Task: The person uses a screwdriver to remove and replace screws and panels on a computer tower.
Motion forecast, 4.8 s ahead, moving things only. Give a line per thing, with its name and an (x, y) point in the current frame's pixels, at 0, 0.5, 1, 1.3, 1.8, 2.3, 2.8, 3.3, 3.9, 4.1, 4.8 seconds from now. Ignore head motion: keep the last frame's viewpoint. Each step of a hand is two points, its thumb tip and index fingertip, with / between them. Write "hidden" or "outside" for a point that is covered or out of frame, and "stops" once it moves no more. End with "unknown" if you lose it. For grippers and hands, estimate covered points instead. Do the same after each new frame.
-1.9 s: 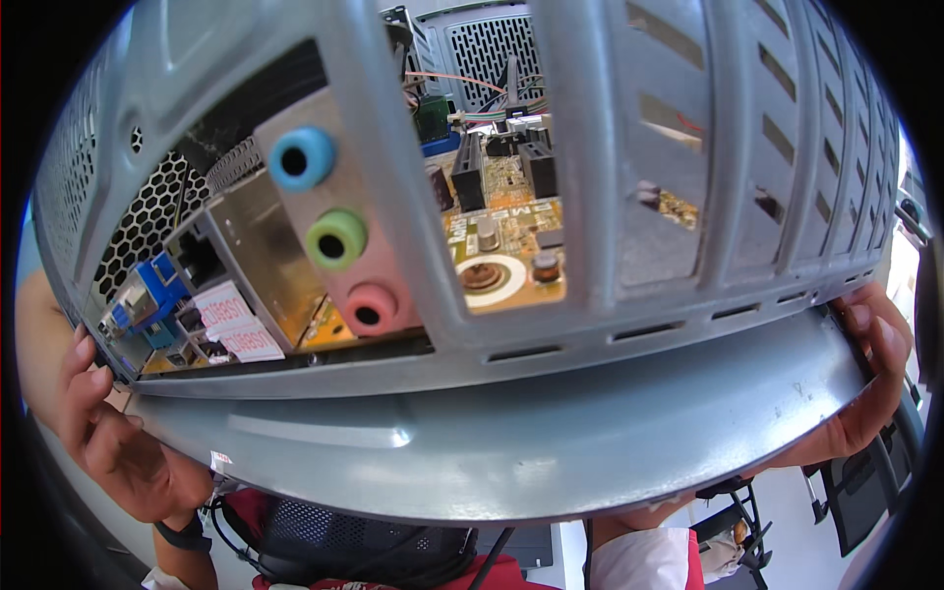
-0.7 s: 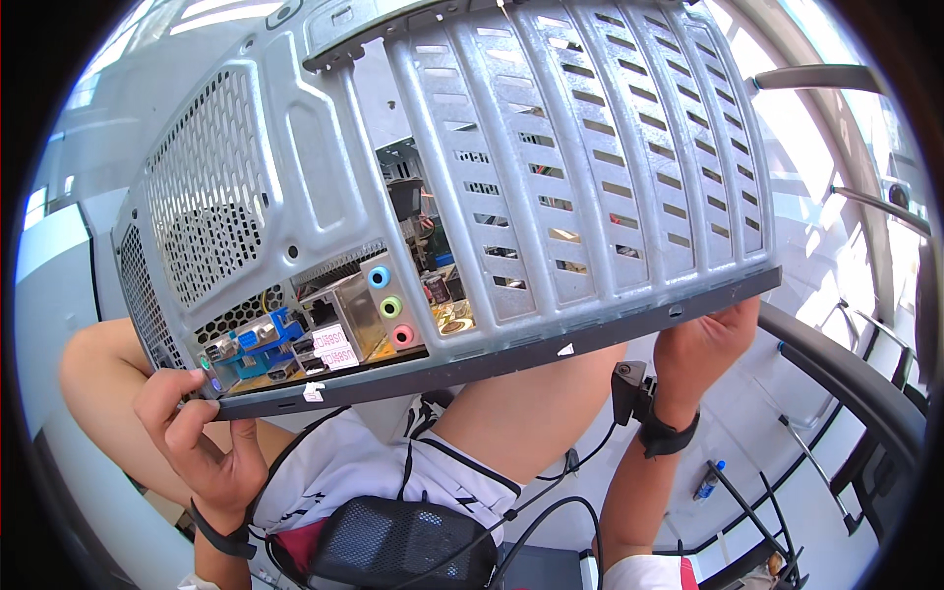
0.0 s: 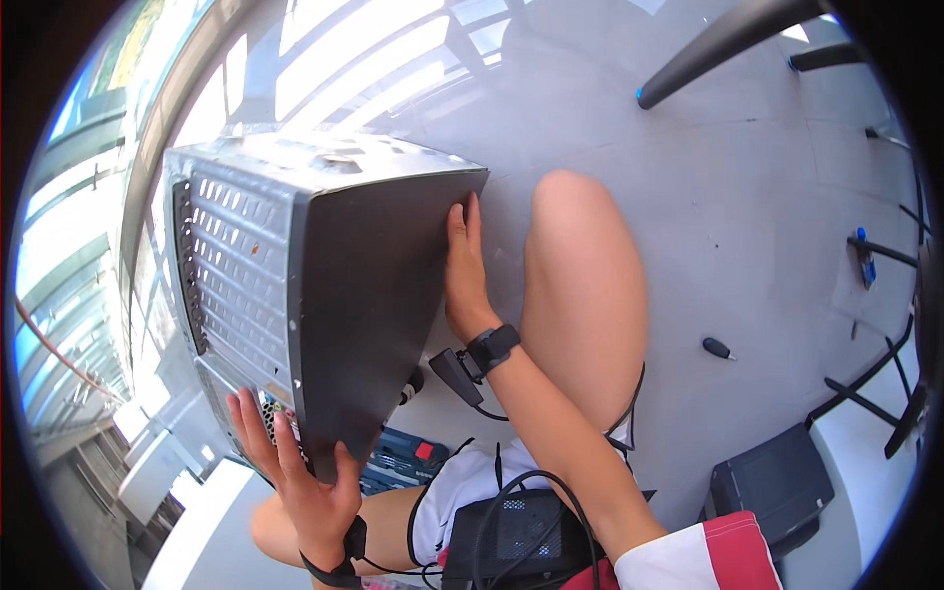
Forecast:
silver metal computer tower: (302, 288) (302, 265) (289, 264) (282, 270) (277, 270) (284, 262) (250, 352) (261, 383) (257, 440) (254, 435) (251, 452)
black side panel: (376, 302) (374, 294) (348, 293) (342, 290) (357, 274) (343, 278) (330, 331) (335, 414) (334, 470) (314, 457) (302, 474)
left hand: (329, 448)/(281, 406) (333, 438)/(293, 407) (319, 436)/(267, 398) (316, 426)/(256, 392) (325, 412)/(262, 374) (317, 401)/(264, 365) (344, 408)/(244, 370) (372, 457)/(279, 438) (367, 485)/(277, 454) (361, 484)/(295, 451) (362, 502)/(285, 459)
right hand: (464, 205)/(481, 198) (471, 196)/(472, 201) (446, 191)/(454, 197) (441, 189)/(447, 195) (416, 124)/(407, 103) (371, 113)/(335, 132) (396, 32)/(390, 106) (159, 464)/(271, 508) (213, 583)/outside (282, 526)/(302, 518) (279, 533)/(307, 535)

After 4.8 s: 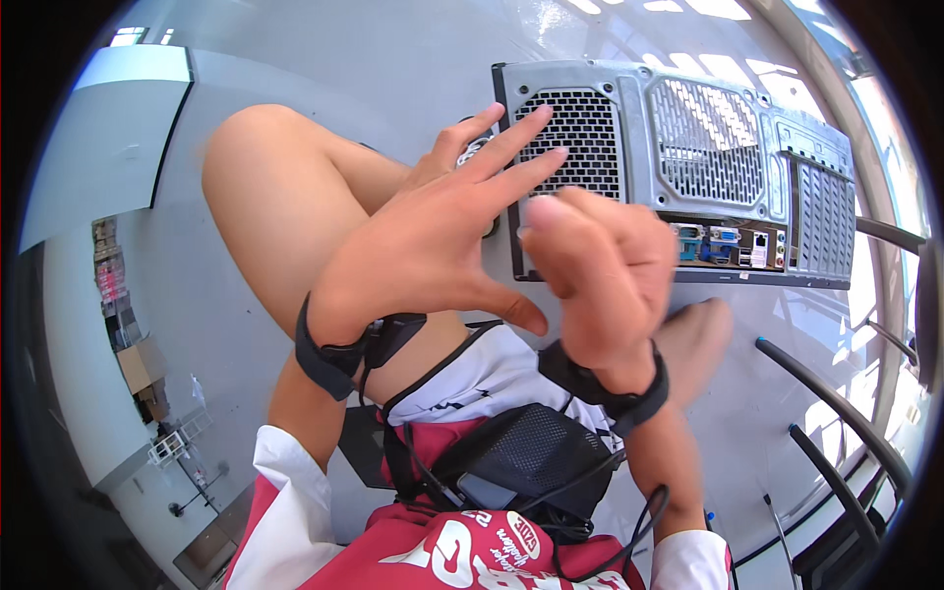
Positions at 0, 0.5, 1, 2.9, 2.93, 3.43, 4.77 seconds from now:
silver metal computer tower: (686, 177) (685, 176) (685, 176) (699, 187) (700, 188) (706, 193) (741, 213)
black side panel: (708, 276) (706, 287) (706, 287) (730, 258) (730, 261) (730, 260) (758, 317)
left hand: (524, 292)/(562, 165) (262, 497)/(466, 471) (267, 520)/(461, 492) (555, 235)/(633, 139) (556, 235)/(634, 140) (562, 249)/(630, 141) (616, 319)/(686, 241)
right hand: (539, 211)/(554, 269) (691, 304)/(692, 363) (683, 341)/(687, 388) (614, 455)/(608, 456) (613, 457)/(608, 458) (661, 421)/(667, 422) (683, 370)/(701, 356)

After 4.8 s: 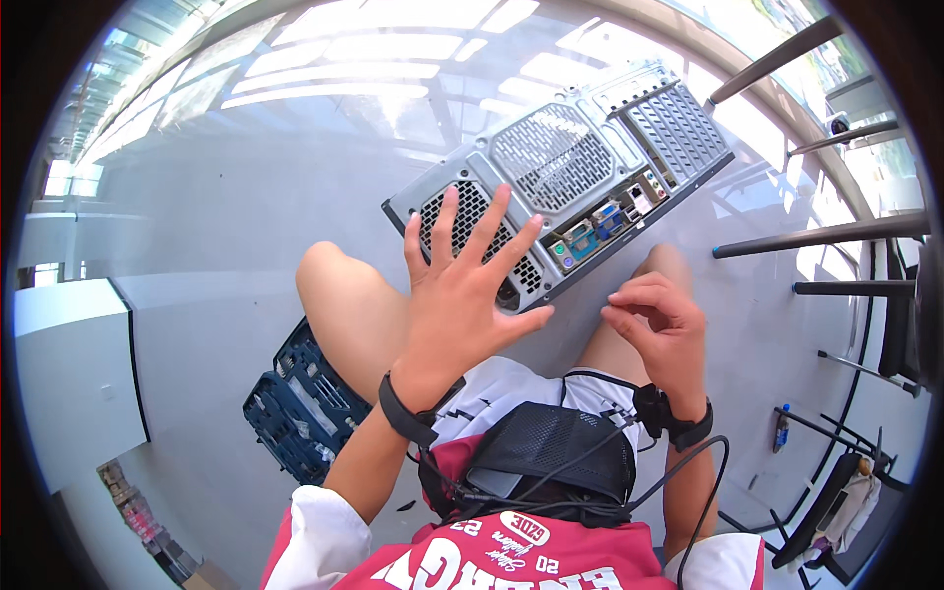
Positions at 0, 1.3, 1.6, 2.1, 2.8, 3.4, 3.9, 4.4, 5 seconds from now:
silver metal computer tower: (568, 177) hidden hidden (569, 189) (595, 183) (604, 194) (597, 182) (582, 177) (577, 185)
stubby dark blue screwdriver: hidden hidden hidden hidden hidden hidden (776, 394) (729, 293) (657, 266)
right hand: (611, 311)/(615, 292) (594, 297)/(594, 284) (598, 296)/(594, 281) (599, 294)/(597, 279) (784, 364)/(785, 356) (662, 407)/(677, 398) (775, 385)/(780, 385) (743, 316)/(792, 239) (652, 279)/(697, 212)

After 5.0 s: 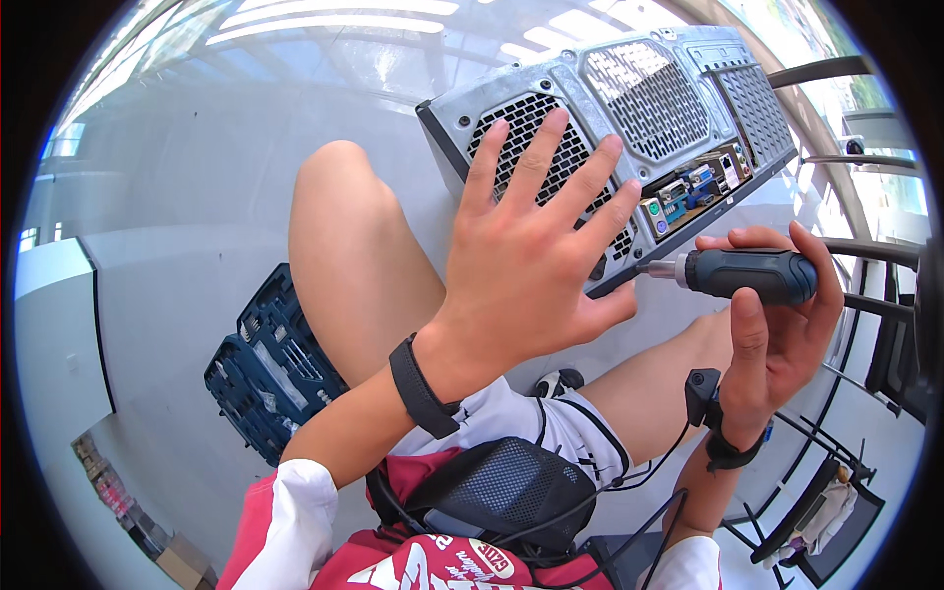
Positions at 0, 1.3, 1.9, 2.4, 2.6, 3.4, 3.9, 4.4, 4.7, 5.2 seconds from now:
silver metal computer tower: (619, 140) (612, 146) (605, 144) (609, 145) (605, 148) stops
stubby dark blue screwdriver: (740, 274) (727, 282) (727, 275) (743, 278) (747, 292) (744, 260) (745, 285) (747, 273) (740, 305) (743, 280)
left hand: (626, 279)/(635, 196) (625, 281)/(624, 202) (625, 281)/(627, 204) (628, 288)/(626, 207) (630, 290)/(626, 207) (639, 288)/(623, 209) (641, 290)/(626, 209) (639, 287)/(624, 207) stops
right hand: (736, 292)/(797, 214) (723, 295)/(764, 221) (733, 286)/(774, 231) (680, 301)/(695, 255) (672, 295)/(700, 253) (670, 287)/(709, 215) (671, 296)/(697, 242) (659, 262)/(700, 225) (668, 296)/(690, 245) (650, 279)/(686, 246)

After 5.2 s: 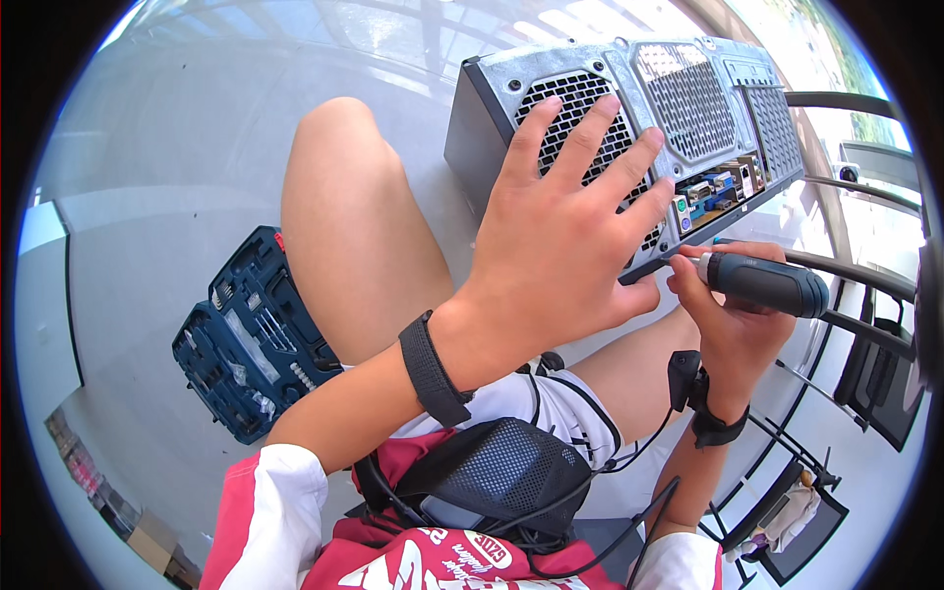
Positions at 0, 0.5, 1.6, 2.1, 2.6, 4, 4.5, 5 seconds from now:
black side panel: (723, 223) (759, 198) (725, 221) stops
stubby dark blue screwdriver: (757, 282) (760, 259) (761, 296) (764, 279) (752, 321) (766, 273) (764, 284) (715, 287)
right hand: (670, 270)/(707, 243) (687, 262)/(730, 214) (679, 288)/(720, 242) (678, 267)/(723, 238) (686, 301)/(715, 256) (682, 265)/(724, 228) (689, 284)/(728, 237) (673, 287)/(680, 270)

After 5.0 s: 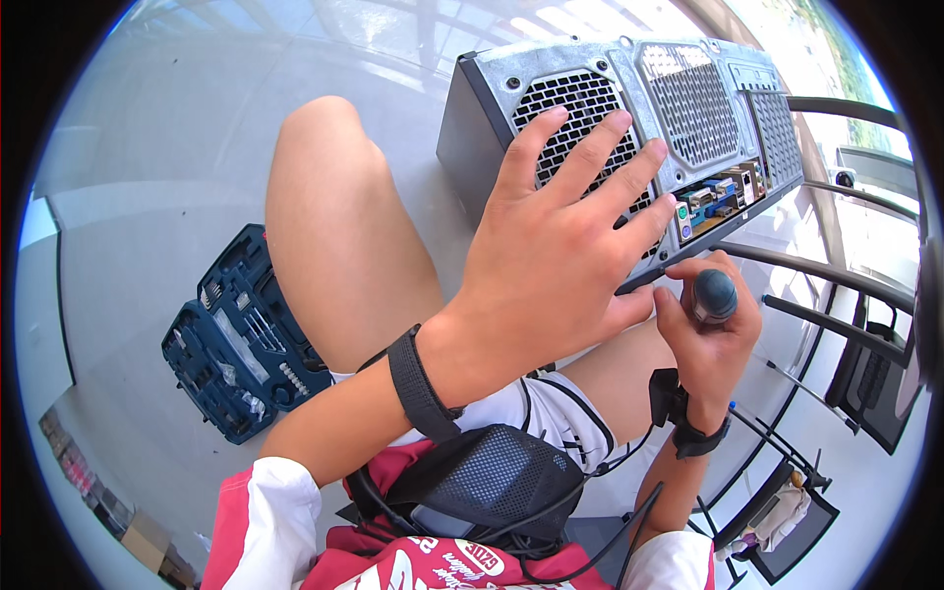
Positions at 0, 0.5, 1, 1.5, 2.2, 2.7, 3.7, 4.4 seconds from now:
silver metal computer tower: (642, 142) (640, 143) (639, 144) (638, 143) (642, 149) (626, 152) (581, 141) (619, 147)
black side panel: (726, 227) (724, 226) (726, 225) (724, 227) (727, 223) (714, 222) hidden (709, 191)
stubby dark blue screwdriver: (712, 295) (713, 291) (718, 278) (760, 283) (762, 296) (757, 294) (775, 293) (765, 348)
left hand: (650, 285)/(657, 215) (649, 281)/(657, 216) (648, 282)/(655, 214) (643, 265)/(651, 213) (615, 234)/(659, 202) (626, 240)/(648, 207) (645, 245)/(652, 216) (642, 267)/(651, 254)
right hand: (670, 294)/(677, 277) (658, 287)/(675, 274) (663, 274)/(675, 267) (732, 315)/(716, 251) (735, 329)/(757, 249) (726, 346)/(761, 253) (767, 308)/(778, 271) (700, 290)/(756, 326)

